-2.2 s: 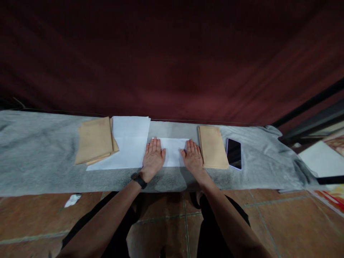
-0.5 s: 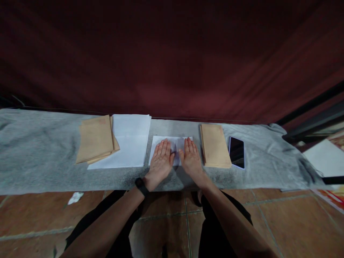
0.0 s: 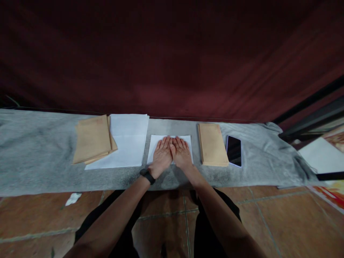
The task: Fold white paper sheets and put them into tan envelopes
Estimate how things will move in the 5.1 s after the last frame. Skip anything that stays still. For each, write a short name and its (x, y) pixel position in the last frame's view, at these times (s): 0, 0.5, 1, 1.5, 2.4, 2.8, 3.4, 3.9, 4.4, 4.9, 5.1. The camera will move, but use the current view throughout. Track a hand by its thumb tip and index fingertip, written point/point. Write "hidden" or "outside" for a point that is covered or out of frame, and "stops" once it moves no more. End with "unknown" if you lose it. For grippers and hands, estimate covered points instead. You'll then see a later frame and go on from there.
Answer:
folded white paper sheet: (170, 150) (170, 150) (171, 150) (171, 150) (171, 149) (171, 150) (171, 150) (170, 149) (171, 146) (184, 134) (180, 140)
left hand: (171, 150)/(172, 140) (168, 146)/(166, 136) (164, 146)/(160, 136) (166, 148)/(163, 137) (168, 152)/(166, 142) (165, 151)/(163, 141) (162, 149)/(157, 138) (158, 145)/(154, 135) (159, 141)/(156, 133) (170, 145)/(170, 141) (170, 147)/(169, 140)
right hand: (172, 146)/(173, 140) (176, 145)/(179, 137) (182, 146)/(187, 137) (176, 148)/(180, 138) (175, 152)/(177, 142) (176, 152)/(179, 142) (178, 152)/(181, 141) (178, 151)/(181, 142) (163, 162)/(165, 144) (199, 137)/(191, 132) (192, 140)/(190, 135)

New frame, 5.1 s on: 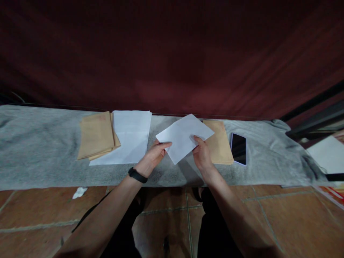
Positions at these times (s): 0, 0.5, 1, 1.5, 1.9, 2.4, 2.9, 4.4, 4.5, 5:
folded white paper sheet: (184, 137) (174, 152) (175, 149) stops
left hand: (173, 144)/(172, 137) (159, 149)/(164, 136) (162, 145)/(162, 131) (160, 145)/(158, 127) (159, 146)/(159, 130) (179, 152)/(177, 141) (177, 151)/(175, 141) (171, 150)/(172, 140) (172, 150)/(172, 140) (171, 148)/(167, 137)
right hand: (196, 137)/(194, 132) (195, 142)/(197, 133) (173, 153)/(172, 144) (175, 152)/(173, 143) (176, 153)/(173, 144) (180, 152)/(175, 142) (181, 150)/(182, 140) (175, 151)/(175, 141) (176, 150)/(176, 141) (181, 149)/(182, 139)

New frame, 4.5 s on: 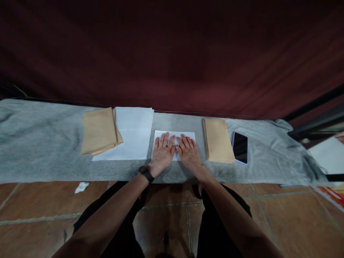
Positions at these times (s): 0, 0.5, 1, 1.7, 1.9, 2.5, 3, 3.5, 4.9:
left hand: (173, 147)/(174, 137) (173, 145)/(169, 135) (171, 144)/(166, 134) (177, 152)/(176, 140) (179, 155)/(179, 143) (180, 160)/(180, 148) unknown
right hand: (178, 148)/(178, 139) (182, 146)/(184, 137) (185, 146)/(188, 136) (187, 145)/(189, 136) (187, 145)/(188, 136) (187, 145)/(188, 136) (187, 145)/(188, 136) (173, 154)/(173, 143) (186, 155)/(190, 144)

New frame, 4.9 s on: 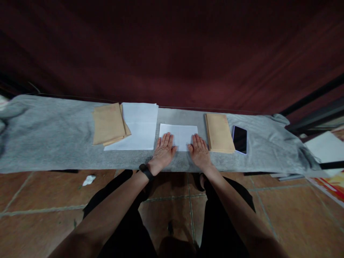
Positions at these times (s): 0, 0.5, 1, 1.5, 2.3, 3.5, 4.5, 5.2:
left hand: (175, 147)/(172, 137) (174, 147)/(171, 136) (177, 150)/(174, 140) (182, 159)/(178, 146) (182, 160)/(181, 148) (185, 161)/(181, 149) (178, 155)/(181, 147) (181, 147)/(181, 138)
right hand: (190, 146)/(193, 136) (181, 156)/(182, 145) (187, 152)/(190, 142) (190, 152)/(195, 142) (178, 148)/(178, 141) (175, 131)/(178, 125) (179, 153)/(178, 146) (183, 157)/(181, 149)

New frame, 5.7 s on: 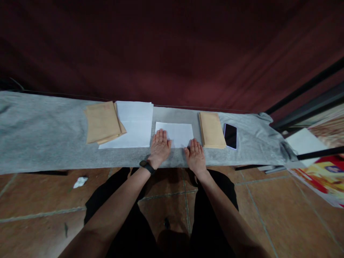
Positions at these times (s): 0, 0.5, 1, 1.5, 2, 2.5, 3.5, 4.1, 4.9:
left hand: (169, 142)/(165, 132) (176, 145)/(176, 134) (170, 141)/(167, 131) (169, 140)/(164, 130) (175, 141)/(176, 132) (176, 137)/(174, 129) (170, 140)/(165, 130) (174, 151)/(172, 140) (173, 142)/(170, 132)
right hand: (186, 149)/(192, 141) (176, 145)/(177, 136) (180, 144)/(185, 135) (187, 142)/(192, 134) (179, 142)/(179, 135) (179, 143)/(183, 134) (188, 142)/(192, 133) (179, 150)/(182, 139) (184, 143)/(187, 134)

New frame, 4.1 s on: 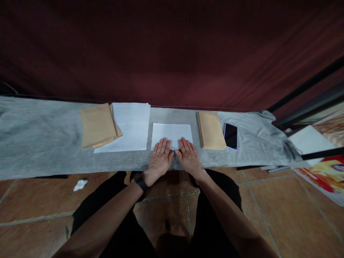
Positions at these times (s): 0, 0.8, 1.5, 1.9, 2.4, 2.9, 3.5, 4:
left hand: (172, 154)/(169, 142) (170, 145)/(167, 134) (174, 137)/(172, 128) (170, 138)/(168, 129) (171, 139)/(170, 130) (172, 137)/(172, 129) (169, 134)/(165, 126) (167, 137)/(162, 128)
right hand: (177, 152)/(180, 141) (182, 145)/(185, 136) (179, 140)/(182, 133) (182, 141)/(188, 133) (179, 139)/(179, 133) (173, 137)/(173, 131) (182, 135)/(188, 128) (187, 138)/(193, 134)

